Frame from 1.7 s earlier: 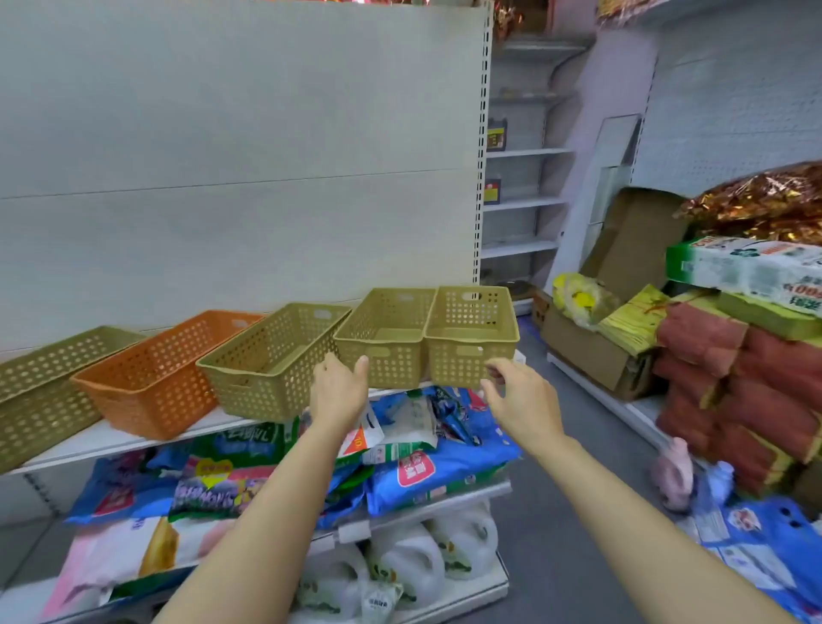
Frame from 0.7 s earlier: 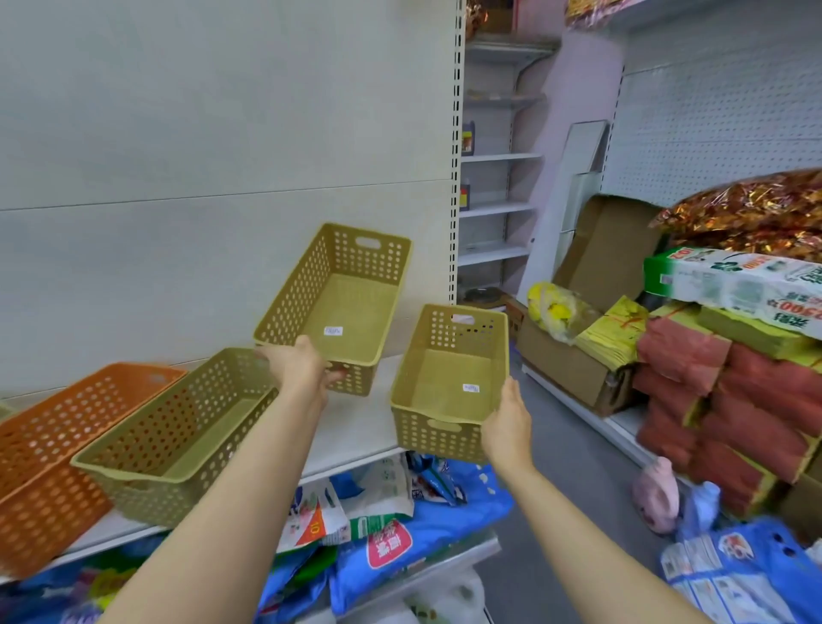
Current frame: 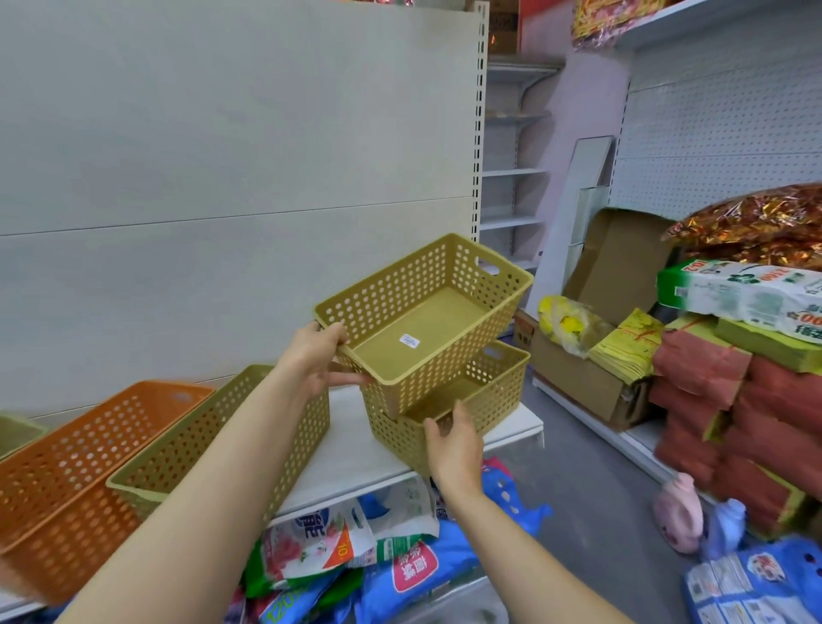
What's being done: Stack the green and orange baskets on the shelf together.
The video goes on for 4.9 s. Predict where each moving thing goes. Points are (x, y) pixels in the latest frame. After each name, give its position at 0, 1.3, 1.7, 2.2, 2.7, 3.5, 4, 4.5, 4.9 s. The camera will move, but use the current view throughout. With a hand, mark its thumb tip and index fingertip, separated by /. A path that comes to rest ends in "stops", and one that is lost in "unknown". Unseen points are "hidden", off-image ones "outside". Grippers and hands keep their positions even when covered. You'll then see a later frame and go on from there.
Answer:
green plastic basket: (456, 409) (449, 418) (436, 418) (429, 425) stops
green plastic basket: (424, 319) (439, 372) (431, 372) (425, 387) stops
green plastic basket: (218, 444) (218, 444) (218, 444) (218, 444) (218, 444) (210, 450) (307, 396) (573, 351) (680, 309)
orange plastic basket: (84, 482) (84, 482) (84, 482) (84, 482) (84, 482) (58, 445) (65, 359) (328, 331) (432, 306)
left hand: (347, 343)/(353, 332) (399, 391)/(339, 370) (386, 387)/(336, 372) (347, 385)/(297, 351) (95, 450)/(15, 436) outside outside (199, 319)/(177, 283) (324, 296)/(313, 264)
right hand: (432, 415)/(461, 396) (508, 357)/(517, 353) (500, 362)/(513, 356) (454, 368)/(480, 340) (296, 444)/(317, 405) (266, 476)/(287, 436) (396, 418)/(402, 389) (699, 371)/(704, 349) outside

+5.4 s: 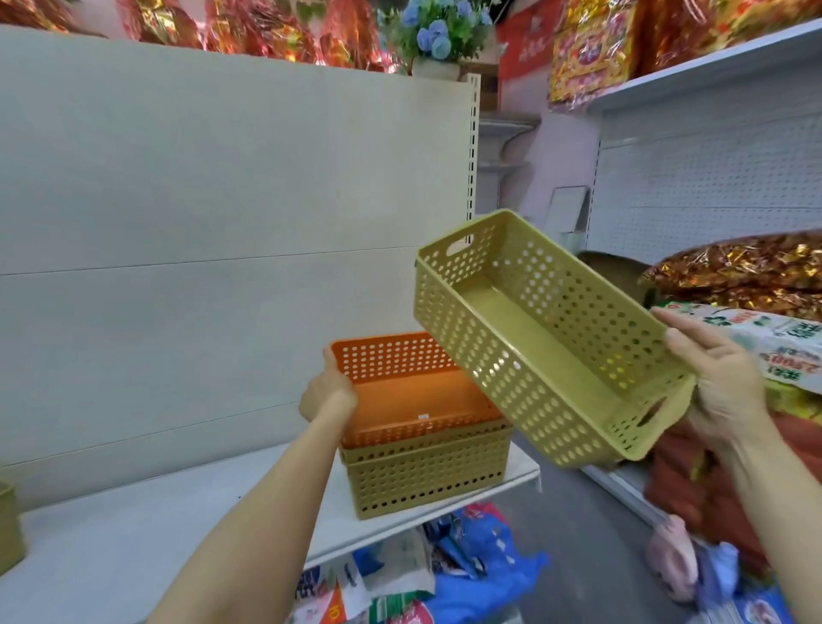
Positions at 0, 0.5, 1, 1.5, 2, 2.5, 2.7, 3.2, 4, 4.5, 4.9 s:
green plastic basket: (428, 479) (428, 479) (428, 479) (428, 479) (429, 478) (411, 476) (416, 456) stops
green plastic basket: (428, 444) (428, 444) (428, 444) (428, 444) (426, 446) (408, 444) (411, 424) stops
green plastic basket: (550, 337) (449, 333) (424, 324) (414, 372) (412, 394) (398, 396) (407, 382) stops
orange plastic basket: (411, 389) (403, 410) (448, 402) (448, 402) (427, 430) (407, 431) (409, 409) stops
green plastic basket: (9, 528) (9, 528) (9, 528) (9, 528) (9, 528) (9, 528) (9, 528) (9, 528) (9, 528) outside outside
left hand: (339, 364)/(328, 349) (339, 378)/(340, 365) (340, 313)/(351, 286) (335, 363)/(317, 345) (332, 383)/(355, 392) (339, 398)/(344, 387) (336, 416)/(318, 392) (61, 505)/(26, 489) outside outside outside
right hand: (664, 338)/(655, 315) (544, 287)/(532, 272) (488, 265)/(499, 260) (515, 344)/(512, 327) (498, 365)/(485, 356) (487, 369)/(478, 365) (481, 371)/(487, 365) (205, 469)/(235, 438) outside outside/(15, 459) (13, 500)/(6, 482)

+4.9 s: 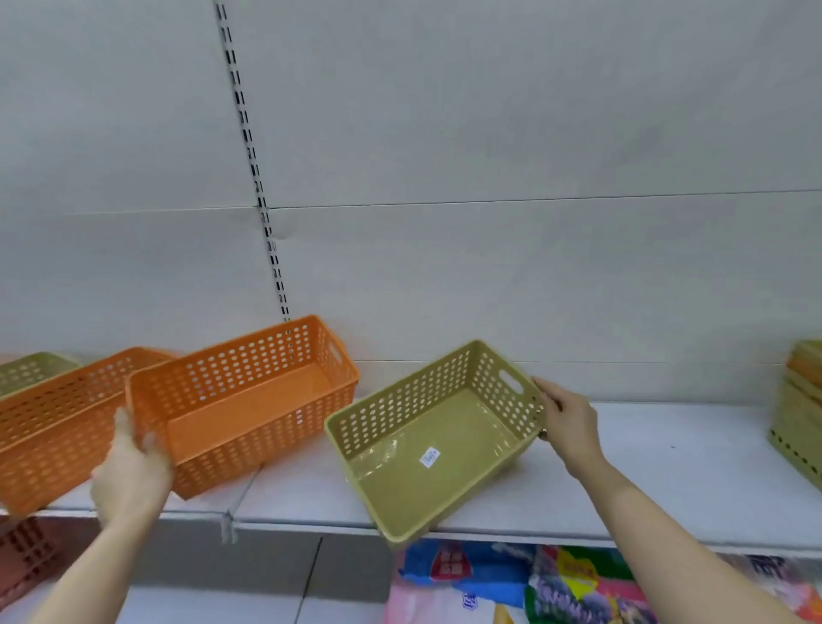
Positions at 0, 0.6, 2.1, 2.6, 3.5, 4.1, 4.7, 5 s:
green plastic basket: (437, 437) (797, 484) outside outside (798, 336) (774, 359) (774, 338) (774, 338)
orange plastic basket: (244, 401) (568, 350) outside (814, 386) (791, 383) stops
left hand: (149, 440)/(126, 415) (471, 404)/(439, 354) outside (760, 346)/(749, 339) (762, 317)/(746, 313) outside/(781, 338) outside/(762, 370) (733, 538)/(635, 480)
right hand: (543, 395)/(528, 378) outside outside outside outside outside outside outside

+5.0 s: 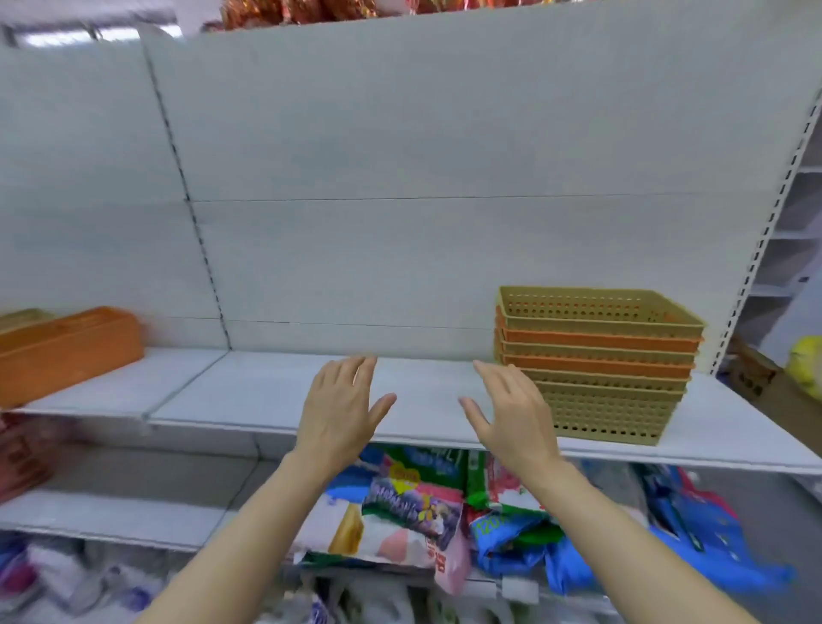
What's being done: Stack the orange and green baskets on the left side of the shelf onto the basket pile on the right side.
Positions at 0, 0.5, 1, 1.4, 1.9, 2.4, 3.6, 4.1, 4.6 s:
orange plastic basket: (67, 354) (67, 354) (67, 354) (67, 354) (64, 355) (73, 350) (181, 370) (317, 388) (451, 398)
green plastic basket: (19, 319) (19, 319) (19, 319) (19, 319) (19, 319) (19, 319) outside (13, 293) (235, 269)
left hand: (389, 394)/(362, 371) (136, 446)/(111, 424) (4, 418)/outside outside outside outside outside (50, 342)/(33, 307) (204, 306)/(194, 269)
right hand: (464, 390)/(480, 369) (265, 420)/(281, 392) (156, 401)/(175, 381) (136, 384)/(149, 367) (116, 372)/(127, 354) (90, 323)/(124, 306) (151, 373)/(169, 345) (293, 420)/(311, 379) (473, 477)/(507, 440)

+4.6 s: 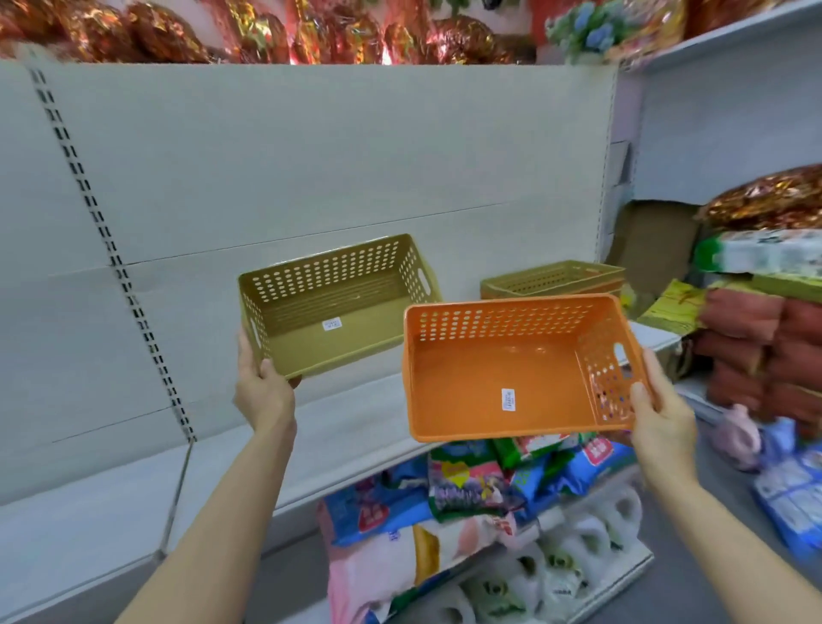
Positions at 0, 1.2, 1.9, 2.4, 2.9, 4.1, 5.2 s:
orange plastic basket: (520, 367) (657, 196) (557, 204) (535, 232) (541, 269) stops
green plastic basket: (337, 306) (514, 237) (551, 277) (547, 285) stops
left hand: (264, 366)/(236, 328) (507, 247)/(487, 225) (512, 262)/(504, 245) (497, 220)/(482, 234) (525, 258)/(506, 261) (486, 408)/(459, 378) outside
right hand: (635, 383)/(651, 347) (770, 207)/(784, 184) (654, 184)/(649, 168) (623, 199)/(613, 188) (612, 240)/(594, 248) (553, 348)/(537, 333) outside

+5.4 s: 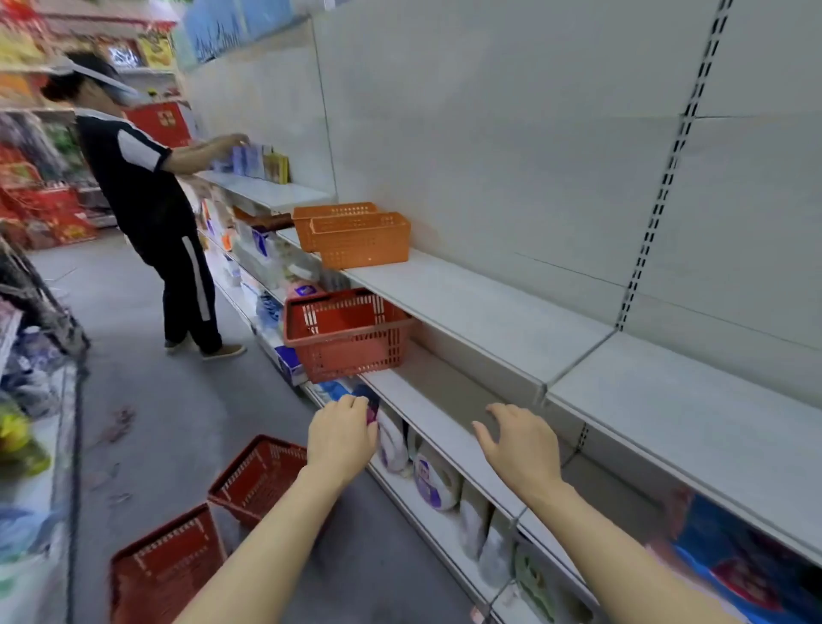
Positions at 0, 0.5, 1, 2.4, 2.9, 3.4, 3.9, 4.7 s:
orange plastic basket: (362, 239) (362, 239) (362, 239) (422, 231) (500, 312) (785, 496) hidden hidden
orange plastic basket: (321, 219) (321, 219) (321, 219) (357, 207) (475, 242) (761, 260) outside hidden
left hand: (368, 443)/(360, 428) (341, 362)/(337, 354) (304, 266)/(301, 266) (316, 208)/(315, 190) (407, 238)/(416, 219) (605, 245)/(620, 209) outside unknown
right hand: (478, 431)/(491, 419) (439, 369)/(448, 364) (388, 269)/(397, 266) (469, 245)/(480, 225) (603, 385)/(633, 348) unknown

